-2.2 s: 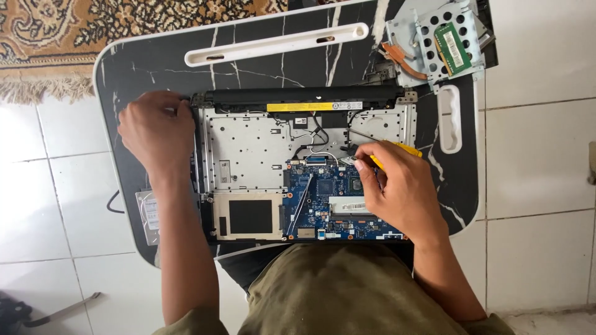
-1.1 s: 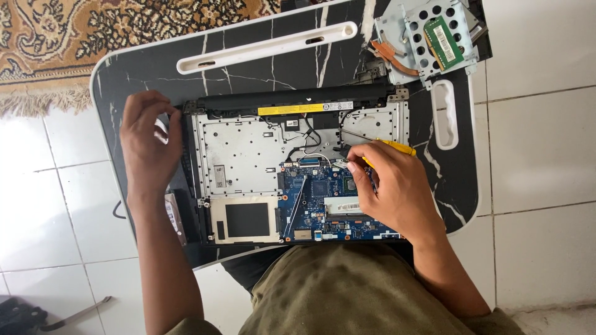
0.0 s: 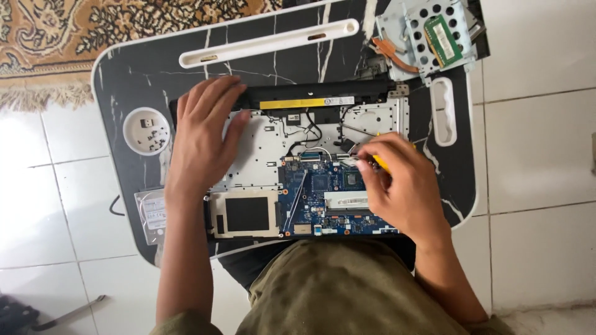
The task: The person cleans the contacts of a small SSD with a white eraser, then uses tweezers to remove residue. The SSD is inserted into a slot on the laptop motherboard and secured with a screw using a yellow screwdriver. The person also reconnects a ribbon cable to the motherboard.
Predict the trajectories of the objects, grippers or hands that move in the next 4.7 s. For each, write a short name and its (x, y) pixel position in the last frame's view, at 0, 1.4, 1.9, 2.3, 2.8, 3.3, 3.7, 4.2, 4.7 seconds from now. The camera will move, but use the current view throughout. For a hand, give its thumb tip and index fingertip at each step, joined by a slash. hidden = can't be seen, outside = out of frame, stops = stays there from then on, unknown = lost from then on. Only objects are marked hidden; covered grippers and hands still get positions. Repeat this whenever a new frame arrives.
small green circuit card with white label: (350, 161) (401, 144) (339, 149) (313, 113) (329, 145) (329, 203) (344, 231) (340, 229) (346, 238)
yellow-handled screwdriver: (381, 163) (440, 160) (388, 137) (386, 99) (364, 123) (364, 200) (369, 226) (410, 213) (404, 227)
left hand: (247, 111)/(244, 88) (252, 123)/(233, 93) (334, 162)/(336, 125) (325, 141)/(313, 91) (333, 162)/(335, 127) (342, 219)/(329, 186) (356, 247)/(346, 214) (343, 245)/(329, 213) (347, 256)/(337, 227)
right hand: (362, 159)/(361, 160) (411, 148)/(418, 149) (351, 145)/(350, 139) (364, 120)/(345, 66) (339, 133)/(322, 117) (343, 201)/(329, 176) (353, 228)/(345, 210) (408, 210)/(394, 179) (397, 217)/(382, 203)

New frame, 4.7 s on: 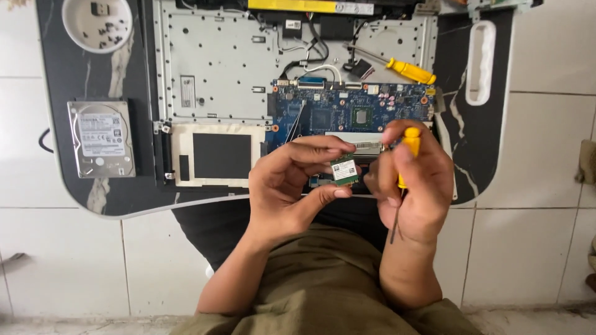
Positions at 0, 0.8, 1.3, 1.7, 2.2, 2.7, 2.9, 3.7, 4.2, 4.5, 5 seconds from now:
small green circuit card with white label: (345, 171) (347, 173) (350, 174) (350, 173) (348, 171) (328, 148) (298, 143) (330, 155) (337, 170) (343, 172) (347, 179)
yellow-handled screwdriver: (407, 163) (411, 175) (413, 183) (415, 183) (411, 176) (431, 120) (392, 119) (374, 106) (376, 114) stops
white toothbrush: (444, 133) (444, 133) (444, 133) (444, 133) (444, 133) (444, 133) (444, 133) (444, 133) (452, 104) (460, 102) (399, 170)
left hand: (345, 191)/(335, 160) (347, 186)/(338, 153) (348, 188)/(341, 151) (348, 186)/(342, 149) (333, 177)/(341, 154) (330, 159)/(329, 141) (301, 152)/(287, 140) (330, 169)/(327, 148) (342, 187)/(338, 147) (350, 190)/(339, 158) (354, 195)/(332, 173)
right hand: (402, 149)/(384, 140) (370, 178)/(368, 159) (351, 182)/(364, 153) (353, 182)/(365, 155) (353, 180)/(360, 151) (412, 123)/(427, 83) (365, 128)/(393, 82) (362, 116)/(386, 81) (450, 118)/(458, 100) (458, 115)/(468, 99) (414, 173)/(412, 158)

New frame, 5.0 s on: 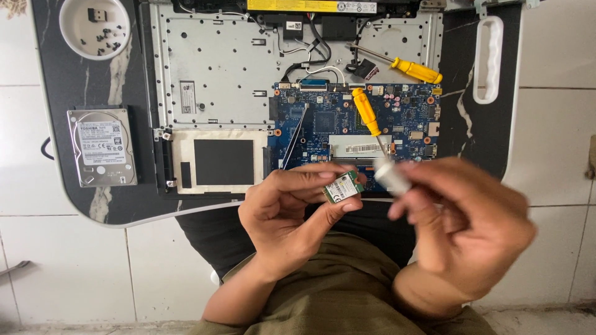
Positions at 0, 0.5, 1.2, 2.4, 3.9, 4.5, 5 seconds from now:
small green circuit card with white label: (342, 188) (334, 198) (333, 196) (334, 202) (334, 195) (336, 201) (334, 203)
white toothbrush: (393, 179) (361, 207) (362, 188) (346, 204) (365, 195) (367, 184) (353, 213)
left hand: (349, 204)/(327, 182) (338, 218)/(319, 190) (331, 207)/(330, 180) (338, 211)/(340, 184) (332, 203)/(330, 178) (334, 209)/(330, 184) (332, 213)/(329, 189)
right hand: (409, 181)/(407, 166) (372, 209)/(385, 206) (383, 174)/(382, 194) (384, 192)/(365, 218) (393, 175)/(390, 199) (395, 160)/(393, 188) (374, 190)/(383, 221)

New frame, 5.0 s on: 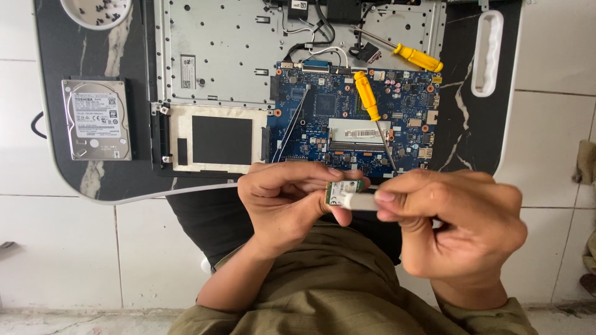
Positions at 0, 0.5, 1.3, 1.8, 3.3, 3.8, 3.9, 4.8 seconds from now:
white toothbrush: (362, 201) (341, 204) (349, 193) (343, 196) (401, 192) (393, 221) (404, 193) (419, 168)
left hand: (341, 201)/(337, 178) (340, 196)/(338, 172) (343, 201)/(341, 176) (338, 201)/(337, 170) (335, 201)/(326, 148) (330, 202)/(346, 184) (343, 193)/(351, 180) (343, 212)/(353, 170)
right hand: (384, 179)/(392, 211) (368, 178)/(363, 208) (384, 171)/(372, 194) (377, 171)/(366, 198) (375, 214)/(390, 167) (355, 194)/(367, 190) (363, 185)/(374, 180) (361, 177)/(375, 163)

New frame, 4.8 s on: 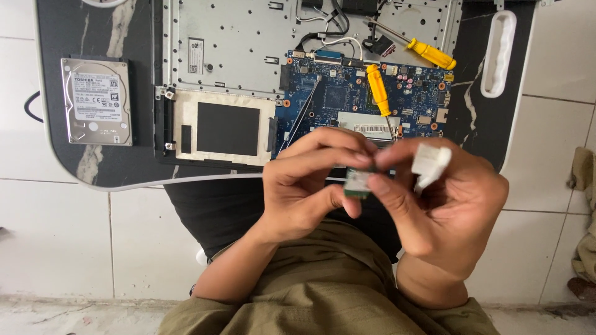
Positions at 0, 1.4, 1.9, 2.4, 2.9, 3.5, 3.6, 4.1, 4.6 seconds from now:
small green circuit card with white label: (359, 182) (341, 169) (336, 168) (337, 157) (333, 149) (332, 134) (331, 125) (328, 115) (321, 101)
white toothbrush: (430, 166) (346, 190) (377, 156) (352, 143) (326, 139) (325, 124) (321, 114) (322, 98) (313, 87)
left hand: (354, 206)/(364, 164) (333, 183)/(335, 149) (340, 183)/(329, 145) (338, 171)/(332, 133) (340, 154)/(332, 121) (341, 145)/(331, 102) (338, 137)/(329, 94) (331, 128)/(316, 87) (332, 108)/(317, 66)
right hand: (370, 173)/(385, 159) (368, 186)/(356, 191) (406, 141)/(389, 162) (381, 129)/(363, 142) (346, 127)/(342, 142) (337, 122)/(337, 133) (340, 103)/(333, 114) (334, 98)/(339, 108) (326, 72)/(329, 102)

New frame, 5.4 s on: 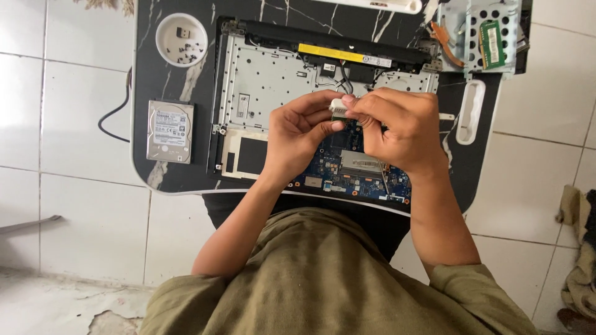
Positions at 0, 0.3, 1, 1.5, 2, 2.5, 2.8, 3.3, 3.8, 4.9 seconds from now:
small green circuit card with white label: (340, 114) (337, 121) (338, 129) (341, 138) (336, 130) (338, 127) (349, 122) (370, 103) (383, 84) (359, 43)
white toothbrush: (339, 106) (340, 111) (344, 115) (358, 121) (360, 123) (376, 117) (390, 114) (417, 89) (439, 74) (445, 119)
left hand: (346, 125)/(339, 93) (338, 129)/(333, 98) (342, 143)/(336, 111) (343, 153)/(335, 115) (341, 143)/(335, 112) (338, 138)/(330, 104) (339, 138)/(336, 101) (348, 121)/(354, 84) (380, 86)/(385, 70) (357, 41)/(369, 30)
right hand: (344, 100)/(350, 119) (348, 104)/(353, 123) (355, 107)/(355, 127) (365, 116)/(367, 128) (368, 112)/(369, 135) (370, 115)/(367, 95) (359, 111)/(359, 107) (380, 101)/(383, 97) (394, 85)/(399, 80) (449, 97)/(464, 67)

